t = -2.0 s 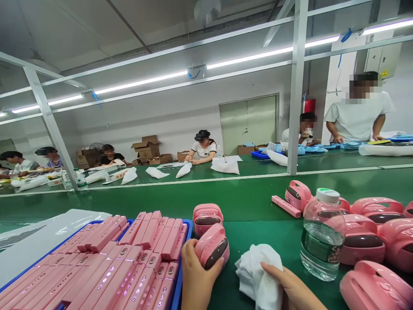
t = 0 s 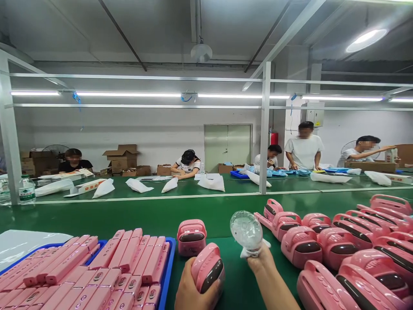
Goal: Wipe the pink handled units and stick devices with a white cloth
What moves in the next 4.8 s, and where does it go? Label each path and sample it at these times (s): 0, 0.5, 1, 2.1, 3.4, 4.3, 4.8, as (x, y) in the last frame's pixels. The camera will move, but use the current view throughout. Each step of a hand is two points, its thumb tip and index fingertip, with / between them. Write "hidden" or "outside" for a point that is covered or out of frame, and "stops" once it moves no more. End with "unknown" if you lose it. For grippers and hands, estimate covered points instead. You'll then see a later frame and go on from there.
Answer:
white cloth: (254, 251) (249, 245) (292, 212) (238, 253) (216, 278) (234, 259) (235, 259)
pink handled speaker unit: (208, 270) (208, 271) (208, 276) (213, 292) (205, 275) (221, 288) (221, 287)
clear plastic bottle with green label: (247, 231) (276, 246) (254, 247) (268, 237) stops
left hand: (213, 280)/(199, 260) (213, 279)/(197, 259) (210, 269)/(202, 257) (205, 261)/(207, 263) (201, 255)/(208, 252) (193, 256)/(207, 268) (189, 261)/(202, 272)
right hand: (256, 229)/(249, 230) (269, 231)/(252, 227) (281, 207)/(282, 208) (239, 241)/(242, 258) (216, 299)/(205, 277) (234, 265)/(217, 260) unknown

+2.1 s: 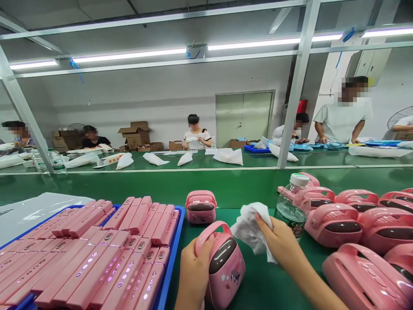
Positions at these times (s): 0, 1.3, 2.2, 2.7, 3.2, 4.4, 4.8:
white cloth: (253, 227) (225, 252) (249, 235) (250, 235) (252, 236) (197, 270) hidden
pink handled speaker unit: (222, 265) (212, 248) (231, 266) (232, 266) (229, 262) (201, 251) (207, 255)
left hand: (213, 234)/(216, 235) (208, 229)/(216, 224) (198, 230)/(215, 243) (192, 236)/(208, 248) (200, 229)/(209, 249) (189, 238)/(202, 232) (188, 234)/(195, 236)
right hand: (255, 216)/(257, 233) (225, 273)/(212, 250) (249, 243)/(227, 234) unknown

